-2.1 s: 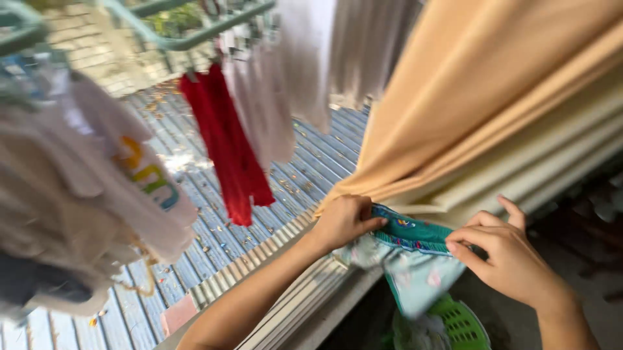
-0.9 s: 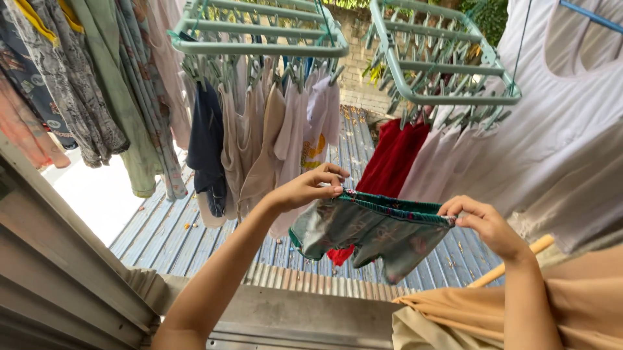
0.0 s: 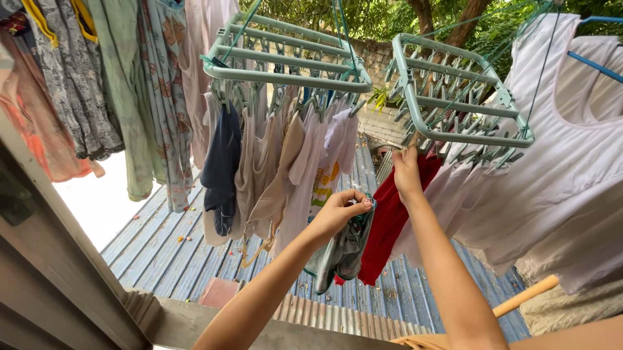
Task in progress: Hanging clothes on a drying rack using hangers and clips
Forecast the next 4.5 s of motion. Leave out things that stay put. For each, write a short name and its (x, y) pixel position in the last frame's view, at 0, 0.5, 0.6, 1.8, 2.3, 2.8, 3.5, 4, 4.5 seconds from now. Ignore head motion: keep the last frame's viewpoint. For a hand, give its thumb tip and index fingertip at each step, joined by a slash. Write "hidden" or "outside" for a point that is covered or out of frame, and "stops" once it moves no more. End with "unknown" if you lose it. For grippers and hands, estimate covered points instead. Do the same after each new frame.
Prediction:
teal floral shorts: (343, 245) (343, 244) (353, 242) (427, 237) (433, 243) (431, 238) (383, 229) (394, 248) (427, 235)
pale green clip hanger with red garment: (459, 92) (459, 95) (459, 102) (454, 103) (457, 105) (459, 104) (449, 96) (452, 104) (464, 110)
left hand: (370, 206)/(368, 207) (369, 203)/(366, 200) (383, 202)/(379, 199) (470, 200)/(467, 197) (481, 204)/(479, 200) (461, 185)/(469, 174) (372, 218)/(377, 220) (399, 215)/(399, 207) (463, 190)/(461, 182)
right hand: (394, 150)/(412, 136) (430, 146)/(433, 147) (440, 154)/(444, 156) (496, 169)/(485, 165) (501, 170)/(493, 169) (503, 174)/(494, 170) (433, 144)/(439, 136) (457, 145)/(453, 147) (486, 148)/(484, 152)

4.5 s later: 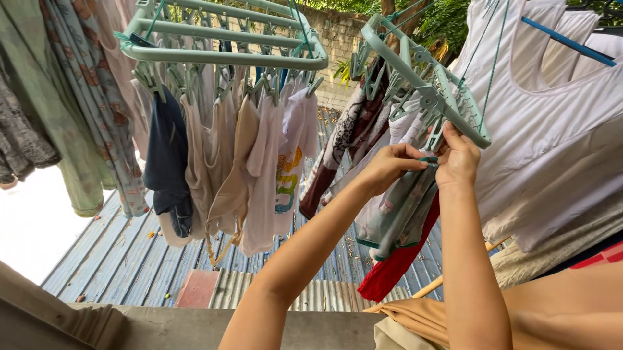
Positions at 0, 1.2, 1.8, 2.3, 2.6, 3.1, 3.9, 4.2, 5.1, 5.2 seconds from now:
teal floral shorts: (397, 209) (413, 212) stops
pale green clip hanger with red garment: (426, 83) hidden hidden hidden hidden hidden (429, 135) stops
left hand: (428, 167)/(426, 158) outside outside outside outside outside outside outside outside outside
right hand: (448, 122)/(447, 126) outside outside outside outside outside outside outside outside outside

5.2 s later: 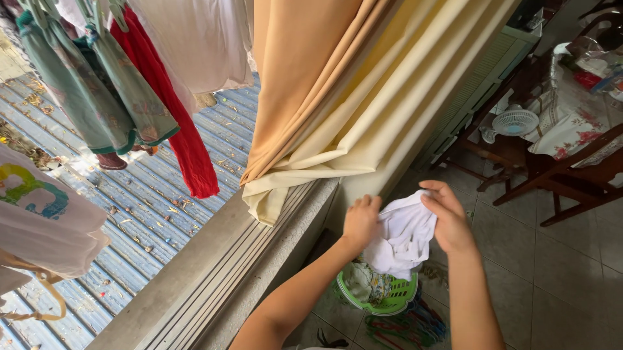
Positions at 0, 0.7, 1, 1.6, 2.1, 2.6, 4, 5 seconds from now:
white shorts: (401, 236) (388, 236) (409, 225) (416, 230) (406, 254) (364, 272) (423, 265) (410, 271)
left hand: (377, 219)/(377, 208) (385, 191)/(401, 196) (423, 204)/(446, 201) (361, 194)/(368, 195) (386, 264)/(383, 264) (341, 245)/(338, 243) (396, 220)/(398, 213) (421, 261)/(426, 253)
right hand: (421, 199)/(423, 185) (410, 261)/(412, 249) (378, 252)/(356, 255) (467, 252)/(453, 239) (446, 246)/(432, 246) (391, 279)/(396, 279) (478, 260)/(470, 246) (464, 346)/(461, 342)

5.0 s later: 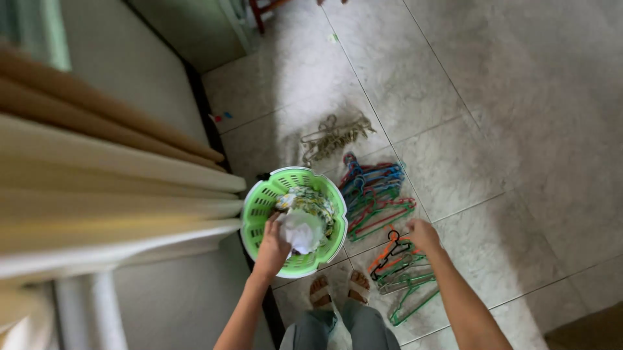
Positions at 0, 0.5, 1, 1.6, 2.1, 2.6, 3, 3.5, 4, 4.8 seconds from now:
white shorts: (302, 231) (322, 198) (311, 195) (220, 247) outside hidden hidden hidden hidden hidden
green plastic hanger: (378, 216) (378, 216) (382, 212) (412, 209) (281, 283) hidden hidden hidden hidden hidden
left hand: (285, 245)/(283, 224) (293, 215)/(294, 201) (287, 217)/(286, 200) (211, 239)/(219, 196) outside/(109, 296) unknown
right hand: (410, 233)/(405, 228) (381, 218)/(381, 215) (384, 210)/(381, 207) (411, 223)/(422, 206) outside/(214, 336) outside outside outside unknown

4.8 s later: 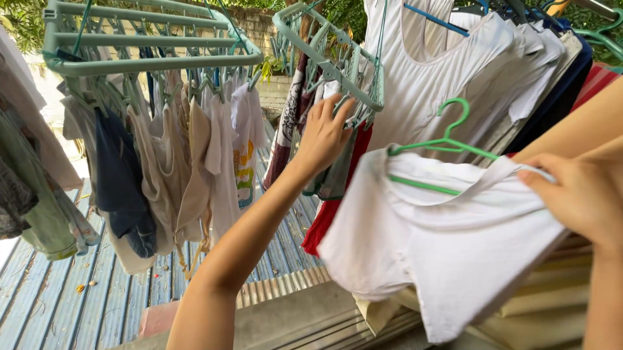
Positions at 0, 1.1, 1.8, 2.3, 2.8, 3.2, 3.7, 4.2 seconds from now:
pale green clip hanger with red garment: (329, 58) (300, 51) (319, 59) (314, 49) (304, 49) (273, 40) (285, 44) (295, 55)
pale green clip hanger with beige and navy garments: (151, 39) (151, 39) (151, 39) (161, 37) (110, 27) (61, 19) (70, 24) (90, 25)
white shorts: (448, 238) (434, 47) (412, 47) (386, 47) stops
green plastic hanger: (448, 156) outside outside outside outside outside outside hidden
left hand: (349, 128)/(353, 100) (315, 61)/(301, 46) (322, 76)/(322, 44) (197, 69)/(170, 65) (145, 62)/(106, 62) (102, 57)/(58, 60) (110, 56)/(64, 56) (108, 53)/(76, 44)
right hand: (519, 172)/(521, 175) outside unknown

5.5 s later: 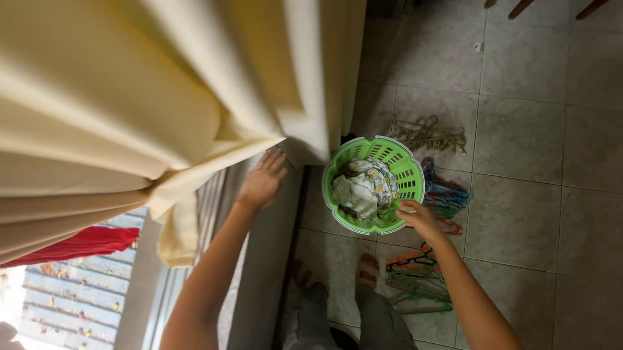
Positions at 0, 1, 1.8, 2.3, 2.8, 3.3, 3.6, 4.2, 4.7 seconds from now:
off-white garment: (355, 194) (356, 180) (482, 289) (446, 266) (441, 276) (525, 299) (549, 344) outside outside
left hand: (284, 181)/(285, 174) (283, 175)/(283, 173) (382, 230)/(362, 220) (430, 220)/(423, 217) (422, 225)/(419, 196) (446, 294)/(414, 243) (469, 349)/(448, 328) outside/(600, 335) (507, 316)/(513, 288)
right hand: (395, 212)/(400, 203) (375, 175)/(374, 167) outside (556, 288)/(542, 234) (569, 272)/(566, 245) outside outside (569, 312)/(567, 293) outside

